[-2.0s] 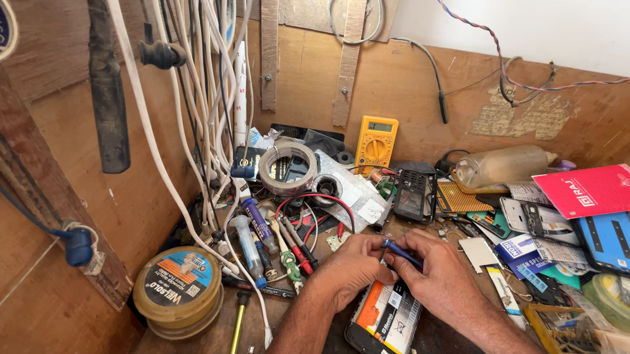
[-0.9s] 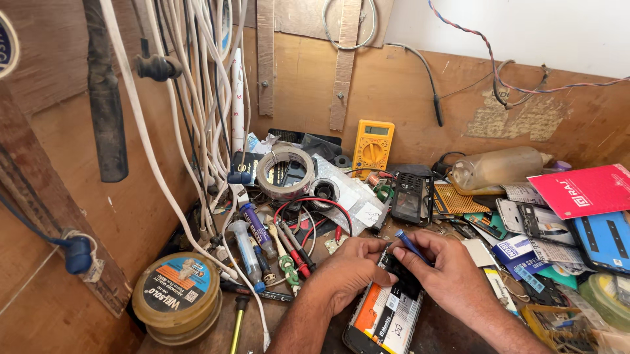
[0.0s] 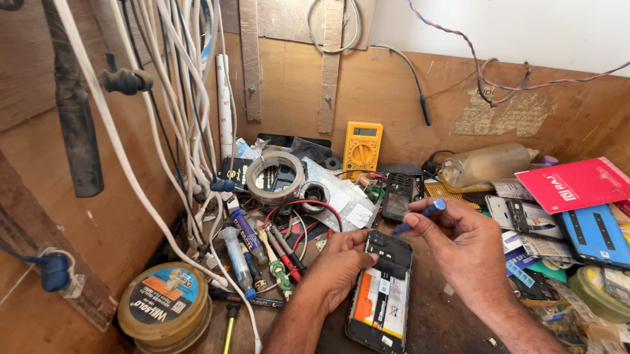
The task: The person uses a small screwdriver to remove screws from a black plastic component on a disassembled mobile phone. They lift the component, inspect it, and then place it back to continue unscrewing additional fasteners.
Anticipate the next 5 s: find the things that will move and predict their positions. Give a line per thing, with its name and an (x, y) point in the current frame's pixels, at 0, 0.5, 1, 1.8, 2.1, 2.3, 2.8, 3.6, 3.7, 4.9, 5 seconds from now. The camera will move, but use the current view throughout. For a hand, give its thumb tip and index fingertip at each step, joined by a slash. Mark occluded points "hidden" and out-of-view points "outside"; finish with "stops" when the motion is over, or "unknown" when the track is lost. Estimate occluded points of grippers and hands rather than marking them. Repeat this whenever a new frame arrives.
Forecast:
small blue screwdriver: (415, 219) (404, 225) (401, 228) (401, 229) (400, 230) (400, 229) (397, 229) (395, 227) (397, 226) (459, 231) (460, 232)
right hand: (413, 221)/(413, 214) (404, 223)/(409, 199) (402, 225)/(407, 203) (401, 228)/(404, 205) (401, 227)/(405, 204) (401, 228)/(405, 204) (399, 228)/(400, 205) (394, 225)/(396, 206) (395, 225)/(397, 206) (468, 222)/(474, 209) (469, 222)/(474, 212)

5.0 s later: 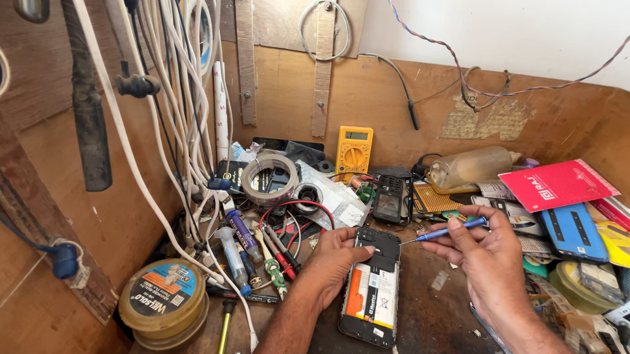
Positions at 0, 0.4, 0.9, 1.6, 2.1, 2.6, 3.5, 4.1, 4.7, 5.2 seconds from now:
small blue screwdriver: (447, 230) (450, 239) (457, 242) (444, 240) (440, 242) (443, 240) (438, 233) (441, 234) (433, 233) (430, 236)
opened smartphone with orange and white battery: (372, 288) (374, 291) (381, 297) stops
left hand: (373, 252)/(374, 237) (378, 254)/(380, 239) (378, 260)/(368, 242) (388, 236)/(394, 236) (389, 240)/(390, 236) (384, 239)/(380, 234) (373, 236)/(364, 225) (373, 229)/(372, 228) (372, 233)/(363, 228) (374, 233)/(365, 228)
right hand: (455, 220)/(460, 211) (460, 230)/(461, 225) (467, 232)/(469, 228) (454, 230)/(454, 228) (452, 232)/(451, 230) (455, 228)/(458, 224) (446, 223)/(458, 210) (448, 226)/(462, 211) (439, 225)/(454, 209) (432, 230)/(446, 213)

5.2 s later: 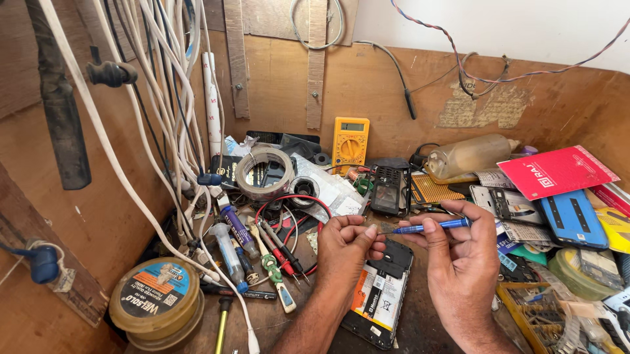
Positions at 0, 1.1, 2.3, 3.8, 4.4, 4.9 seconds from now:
small blue screwdriver: (428, 227) (420, 224) (414, 234) (415, 236) (412, 236) (404, 230)
left hand: (371, 226)/(362, 220) (370, 228)/(361, 222) (352, 246)/(353, 243) stops
right hand: (429, 221)/(444, 203) (416, 224)/(429, 207) (416, 226)/(423, 209) (416, 229)/(424, 214) (412, 231)/(420, 214) (400, 228)/(406, 212)

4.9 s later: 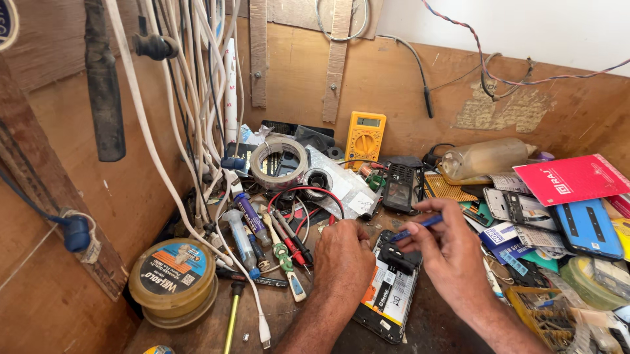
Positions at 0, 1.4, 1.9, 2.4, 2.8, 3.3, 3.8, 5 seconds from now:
small blue screwdriver: (415, 228) (389, 220) (393, 216) (389, 220) (388, 221) (393, 217) (468, 223) (449, 253)
left hand: (364, 242)/(363, 240) (421, 307)/(391, 254) (411, 309)/(391, 261) (407, 311)/(390, 258) (405, 312)/(389, 260) (399, 302)/(385, 253) (398, 289)/(358, 221) (397, 239)/(397, 230)
right hand: (412, 226)/(418, 210) (380, 222)/(387, 203) (377, 220)/(391, 198) (379, 226)/(385, 208) (381, 224)/(388, 209) (385, 216)/(393, 192) (460, 216)/(457, 214) (436, 229)/(430, 240)

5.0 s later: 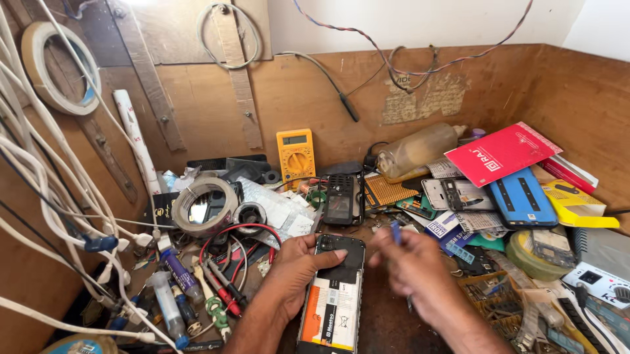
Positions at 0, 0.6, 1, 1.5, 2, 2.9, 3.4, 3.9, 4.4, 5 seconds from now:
small blue screwdriver: (400, 256) (417, 240) (412, 240) (414, 243) (405, 242) (385, 238) (387, 241) (388, 242) (393, 248) (391, 249)
opened smartphone with orange and white battery: (333, 301) (342, 302) (343, 302) stops
left hand: (344, 256)/(346, 244) (351, 258)/(350, 240) (353, 257)/(351, 241) (353, 258)/(351, 241) (353, 256)/(353, 237) (354, 245)/(343, 233) stops
right hand: (382, 235)/(381, 247) (394, 243)/(400, 232) (391, 241)/(395, 233) (389, 246)/(396, 235) (384, 243)/(393, 239) (368, 237)/(363, 241) stops

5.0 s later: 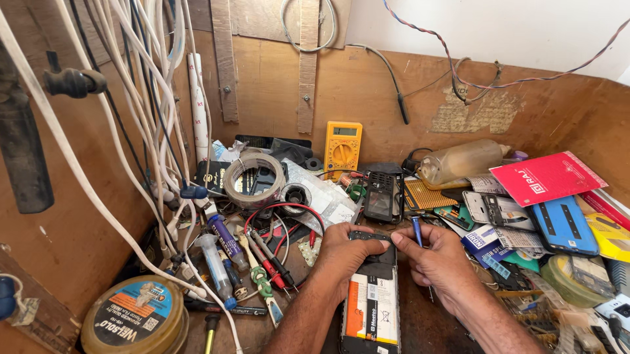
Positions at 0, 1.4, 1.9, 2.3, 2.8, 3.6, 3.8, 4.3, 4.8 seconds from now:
small blue screwdriver: (422, 254) (441, 245) (434, 217) (431, 232) stops
right hand: (396, 237)/(395, 241) (435, 210)/(421, 212) (444, 214)/(441, 209) (437, 228)/(438, 216) (432, 235)/(432, 220) (433, 235)/(431, 224) (433, 235)/(432, 225) (437, 231)/(436, 222) (435, 228)/(433, 220)

